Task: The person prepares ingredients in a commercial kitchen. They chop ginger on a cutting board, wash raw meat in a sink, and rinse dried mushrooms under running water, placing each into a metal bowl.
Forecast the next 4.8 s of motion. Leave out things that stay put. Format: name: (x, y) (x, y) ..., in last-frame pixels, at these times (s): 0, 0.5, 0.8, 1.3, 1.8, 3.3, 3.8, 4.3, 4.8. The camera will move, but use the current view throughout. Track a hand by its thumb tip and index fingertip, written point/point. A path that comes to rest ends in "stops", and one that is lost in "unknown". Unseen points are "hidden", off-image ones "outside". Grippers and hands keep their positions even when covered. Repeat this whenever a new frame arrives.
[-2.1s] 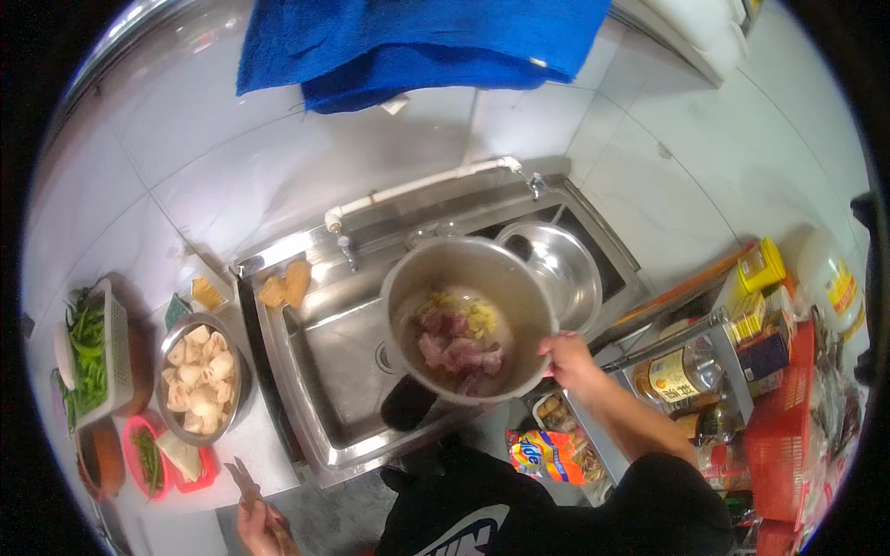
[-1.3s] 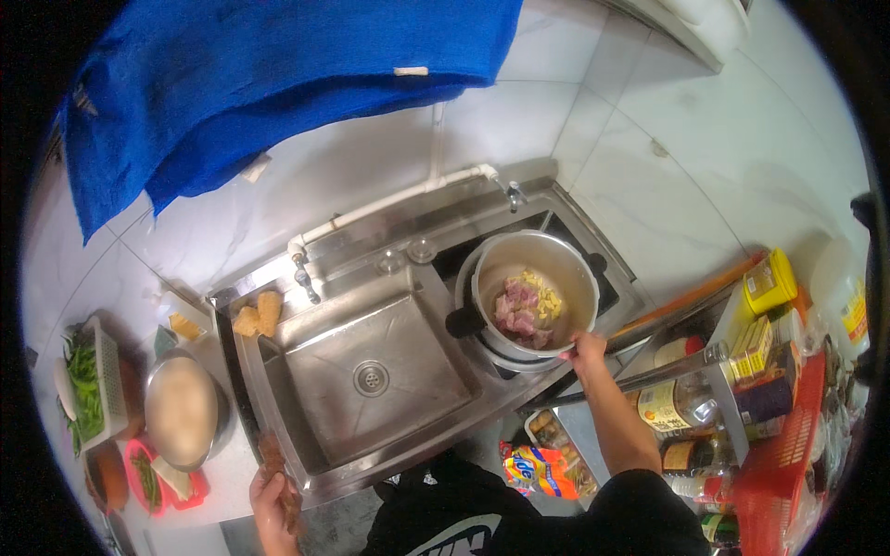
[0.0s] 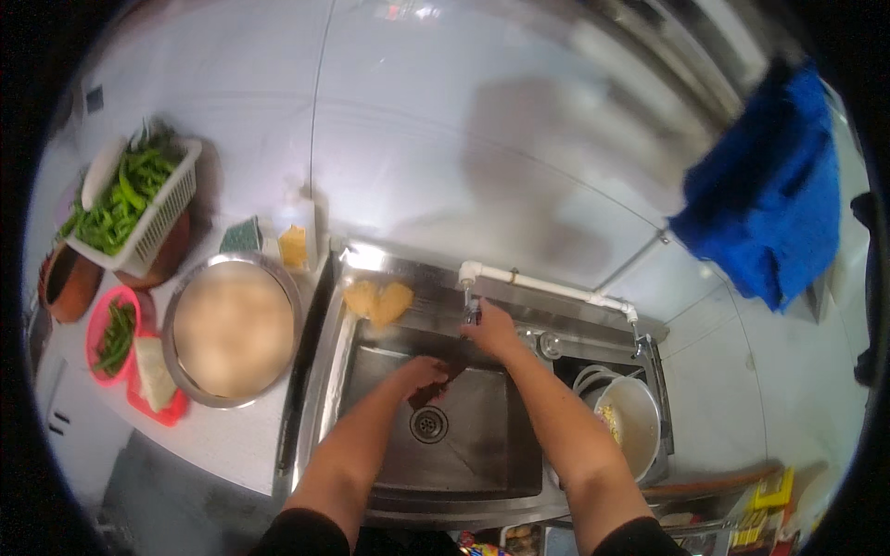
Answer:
brown cinnamon bark pieces: (434, 385) (454, 362) (438, 367) (446, 360) (480, 354) (477, 362) (451, 359) (449, 356) (460, 359)
left hand: (448, 373)/(450, 374) (460, 360)/(467, 356) (454, 358)/(457, 356) (457, 359)/(460, 359) (465, 365)/(463, 364) (456, 357)/(456, 355) (448, 358)/(450, 347) (444, 367)/(444, 364) (444, 367)/(437, 368)
right hand: (468, 325)/(483, 296) (503, 326)/(501, 320) (454, 346)/(451, 339) (462, 350)/(464, 345) (488, 348)/(486, 345) (495, 358)/(490, 353) (460, 353)/(457, 348) (455, 351)/(454, 346) (479, 358)/(482, 351)

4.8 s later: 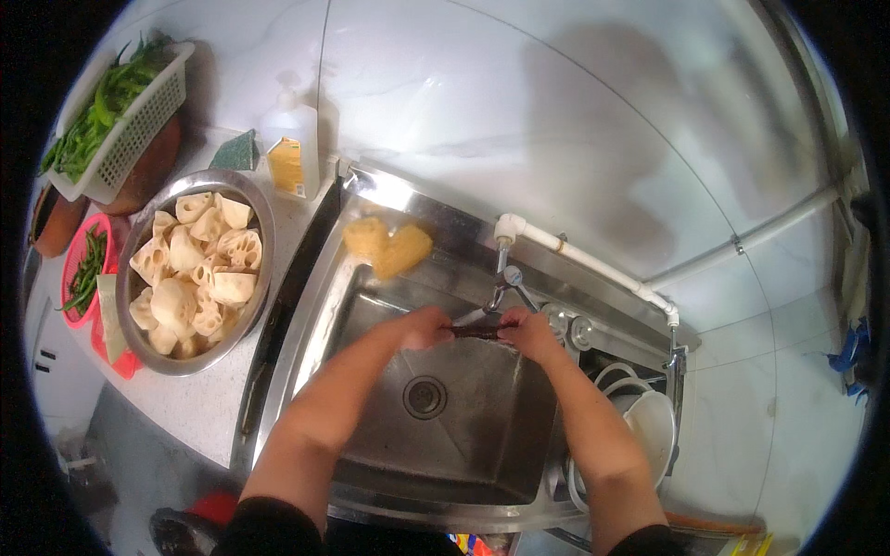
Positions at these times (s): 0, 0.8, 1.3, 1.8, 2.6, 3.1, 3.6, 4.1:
brown cinnamon bark pieces: (476, 331) (462, 324) (485, 332) (473, 336) (443, 312) (459, 323) (469, 322) (471, 320)
left hand: (455, 338)/(447, 336) (445, 319)/(444, 324) (466, 329)/(470, 328) (446, 327)/(448, 326) (421, 318)/(423, 320) (461, 318)/(458, 319) (458, 330)/(459, 326) (464, 331)/(457, 327)
right hand: (498, 333)/(504, 326) (464, 332)/(460, 333) (474, 326)/(477, 326) (461, 329)/(461, 328) (464, 330)/(460, 321) (460, 328)/(462, 327) (478, 312)/(483, 310) (537, 292)/(526, 306)

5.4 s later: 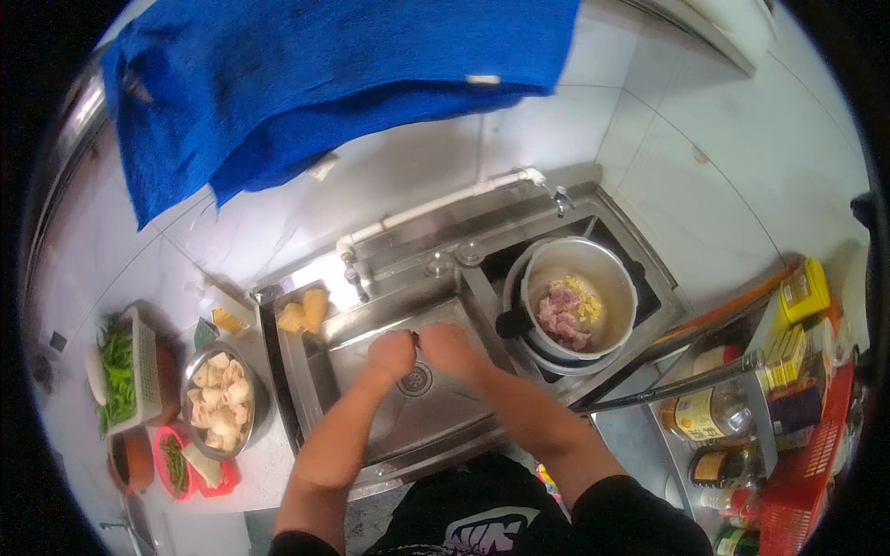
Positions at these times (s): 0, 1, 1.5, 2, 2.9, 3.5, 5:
metal pressure cooker pot: (577, 299) (577, 299) (577, 299) (576, 301) (489, 336) (416, 367) hidden
brown cinnamon bark pieces: (416, 341) (560, 306) (560, 306) (560, 306) (560, 306) (560, 306) hidden
steel bowl of lotus root chunks: (220, 400) (220, 400) (220, 400) (220, 400) (220, 400) (220, 400) (310, 400)
left hand: (410, 345)/(409, 345) (530, 265)/(527, 258) (505, 342)/(495, 344) (519, 333)/(515, 333) (384, 400)/(386, 389) (377, 426)/(379, 429) (285, 433)/(298, 445)
right hand: (419, 344)/(429, 345) (607, 281)/(605, 279) (648, 283)/(657, 273) (636, 268)/(630, 265) (594, 262)/(590, 246) (458, 304)/(457, 305) (371, 321)/(362, 298)

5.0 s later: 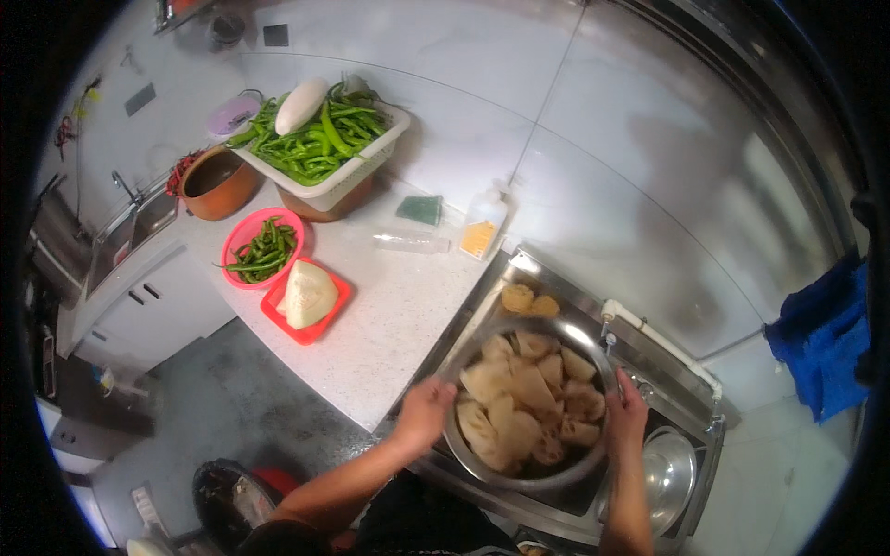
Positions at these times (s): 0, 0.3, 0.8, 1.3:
steel bowl of lotus root chunks: (531, 403) (577, 465) stops
left hand: (453, 387)/(446, 403) (514, 451)/(516, 452) (517, 469)/(518, 466) (518, 477)/(518, 473)
right hand: (608, 393)/(615, 370) (636, 454)/(638, 440) (625, 427)/(627, 430) (624, 408)/(629, 407)

